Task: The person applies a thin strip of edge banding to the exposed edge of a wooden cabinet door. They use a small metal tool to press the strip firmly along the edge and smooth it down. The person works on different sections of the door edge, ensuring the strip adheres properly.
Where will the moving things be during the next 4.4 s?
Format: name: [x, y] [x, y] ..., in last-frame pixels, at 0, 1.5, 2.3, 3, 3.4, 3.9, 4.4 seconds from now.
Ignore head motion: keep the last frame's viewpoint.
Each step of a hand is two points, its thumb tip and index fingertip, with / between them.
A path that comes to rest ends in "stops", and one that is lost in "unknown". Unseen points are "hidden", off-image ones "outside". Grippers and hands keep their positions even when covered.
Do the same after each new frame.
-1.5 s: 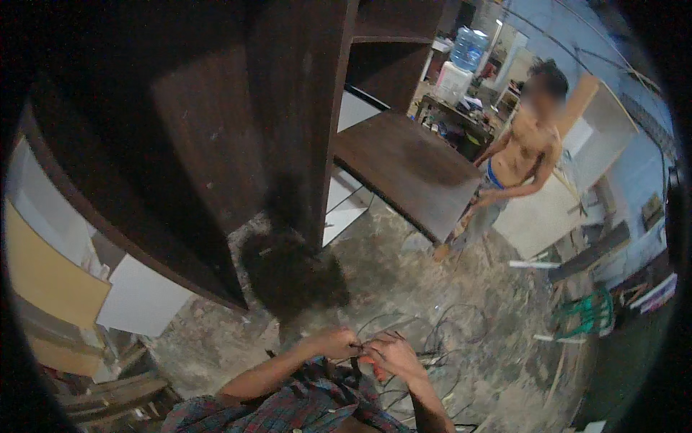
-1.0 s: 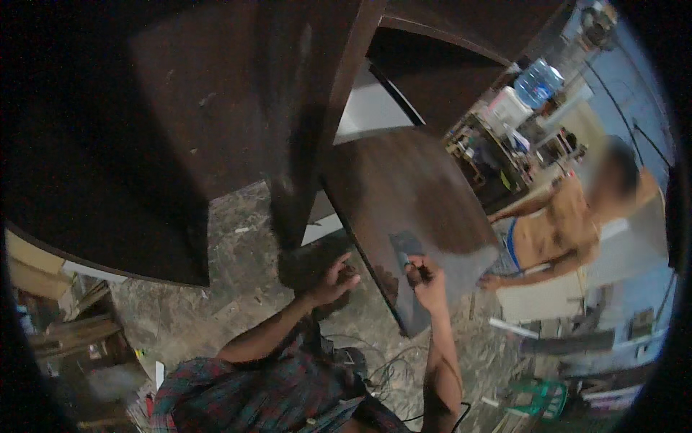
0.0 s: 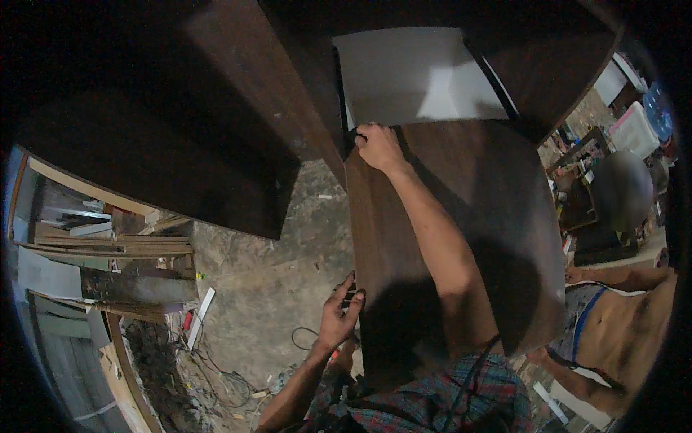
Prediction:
small metal cutter blade: [359, 136] [358, 148] [357, 164] [356, 183] [359, 230] [368, 295] [372, 333]
left hand: [362, 296]/[352, 275] [365, 327]/[357, 306] [367, 327]/[357, 305] [369, 325]/[358, 305] [358, 328]/[354, 313] [324, 340]/[324, 330] [327, 364]/[327, 355]
right hand: [360, 138]/[360, 131] [360, 146]/[355, 144] [361, 159]/[352, 155] [363, 178]/[352, 174] [366, 225]/[356, 220] [378, 291]/[366, 288] [385, 333]/[372, 328]

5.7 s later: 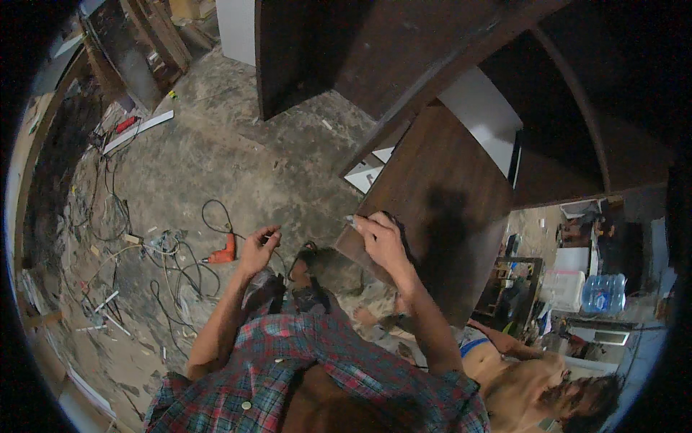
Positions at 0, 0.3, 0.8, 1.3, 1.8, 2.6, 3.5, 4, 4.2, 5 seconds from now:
small metal cutter blade: [354, 223] [359, 225] [347, 237] [345, 258] [448, 332] [455, 330] [491, 250] [473, 284] [466, 297] [436, 347]
left hand: [277, 234]/[278, 227] [281, 235]/[283, 229] [296, 242]/[297, 233] [342, 270]/[343, 242] [237, 237]/[237, 236] [261, 252]/[260, 249] [230, 281]/[230, 282] [269, 263]/[266, 262] [270, 263]/[266, 262] [385, 336]/[389, 329]
right hand: [373, 221]/[362, 213] [365, 233]/[355, 225] [356, 243]/[349, 235] [354, 263]/[353, 253] [450, 327]/[449, 324] [460, 335]/[461, 332] [494, 252]/[494, 247] [480, 290]/[478, 287] [472, 303]/[471, 299] [439, 351]/[438, 346]

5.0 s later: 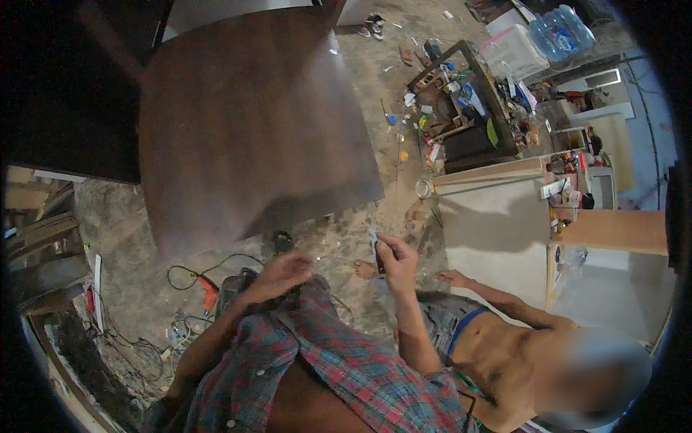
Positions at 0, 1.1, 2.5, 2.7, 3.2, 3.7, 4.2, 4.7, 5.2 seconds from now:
small metal cutter blade: [374, 240] [386, 195] [229, 241] [199, 247] [151, 285] [209, 274] [364, 202] [373, 181] [371, 187]
left hand: [306, 275]/[307, 262] [147, 342]/[147, 346] [167, 290]/[165, 291] [163, 285]/[163, 285] [145, 286]/[150, 278] [149, 280]/[153, 281] [125, 144]/[140, 144] [147, 156]/[162, 156] [149, 160]/[169, 161]
right hand: [381, 242]/[378, 235] [390, 198]/[391, 186] [233, 247]/[232, 234] [205, 252]/[204, 240] [159, 292]/[156, 279] [219, 285]/[220, 268] [358, 207]/[368, 201] [367, 189]/[374, 186] [366, 192]/[374, 189]

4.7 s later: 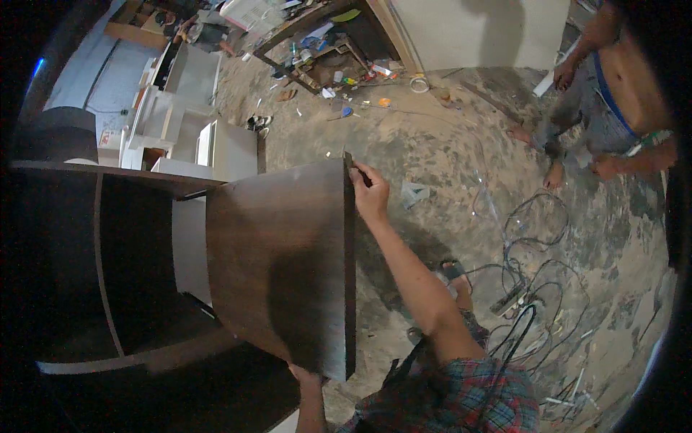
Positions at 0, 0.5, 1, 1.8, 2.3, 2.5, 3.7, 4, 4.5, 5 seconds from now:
small metal cutter blade: [349, 163] [354, 165] [355, 178] [352, 290] [357, 348] [358, 360] [274, 349] [245, 336] [235, 345] [299, 305]
left hand: [286, 348]/[297, 336] [287, 347]/[298, 332] [290, 348]/[303, 335] [290, 341]/[302, 329] [291, 329]/[302, 320] [290, 329]/[299, 319] outside outside [418, 411]/[411, 415] [290, 342]/[284, 336]
right hand: [355, 171]/[357, 161] [356, 173]/[359, 162] [356, 186]/[358, 172] [354, 297]/[354, 285] [355, 350]/[353, 341] [354, 361]/[352, 354] [272, 347]/[266, 345] [242, 335]/[239, 335] [231, 345]/[233, 343] [295, 314]/[297, 294]

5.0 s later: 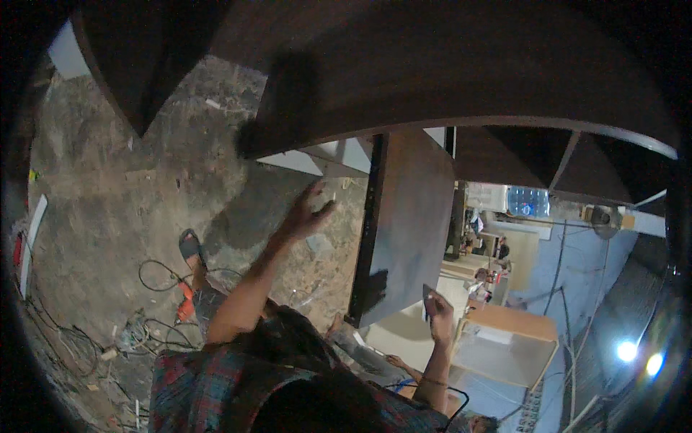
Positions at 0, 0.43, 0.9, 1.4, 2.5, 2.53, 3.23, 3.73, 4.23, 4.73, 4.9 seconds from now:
small metal cutter blade: [427, 300] [434, 299] [428, 308] [429, 240] [440, 181] [440, 183] [440, 178] [439, 192] [433, 222] [430, 245] [426, 254]
left hand: [332, 208]/[323, 182] [393, 178]/[388, 149] [348, 222]/[346, 208] [412, 232]/[416, 212] [425, 221]/[426, 203] [424, 221]/[427, 203] [425, 222]/[424, 205] [422, 221]/[424, 204] stops
right hand: [430, 303]/[429, 296] [435, 302]/[432, 294] [434, 307]/[432, 302] [430, 245]/[427, 239] [441, 185]/[437, 179] [441, 186]/[438, 179] [441, 184]/[438, 176] [440, 196]/[439, 188] [433, 227]/[433, 219] [428, 249]/[431, 241] [424, 259]/[428, 251]

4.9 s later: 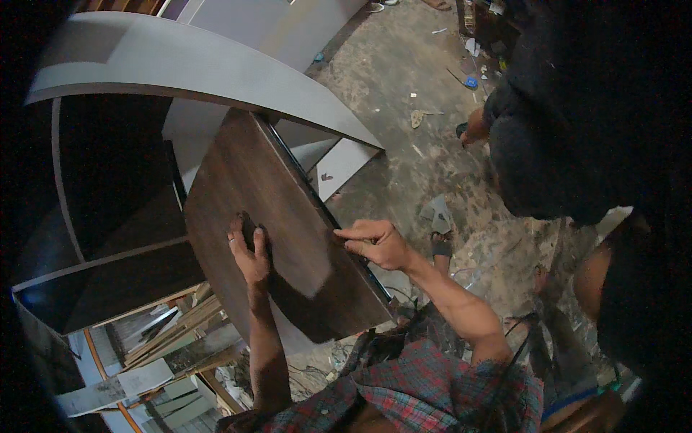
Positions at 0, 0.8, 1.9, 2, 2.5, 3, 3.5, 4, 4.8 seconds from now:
small metal cutter blade: [342, 239] [379, 293] [410, 346] [399, 359] [392, 282] [392, 286] [394, 298] [393, 300] [393, 292]
left hand: [257, 231]/[241, 218] [253, 229]/[239, 218] [405, 361]/[408, 332] [398, 370]/[399, 353] [333, 282]/[337, 276] [336, 281]/[339, 275] [339, 280]/[340, 273] [339, 280]/[341, 275] [344, 284]/[345, 275]
right hand: [349, 248]/[338, 234] [384, 301]/[375, 288] [417, 351]/[416, 339] [411, 366]/[413, 354] [401, 286]/[394, 273] [397, 289]/[390, 277] [400, 302]/[394, 290] [397, 302]/[391, 291] [401, 296]/[397, 285]

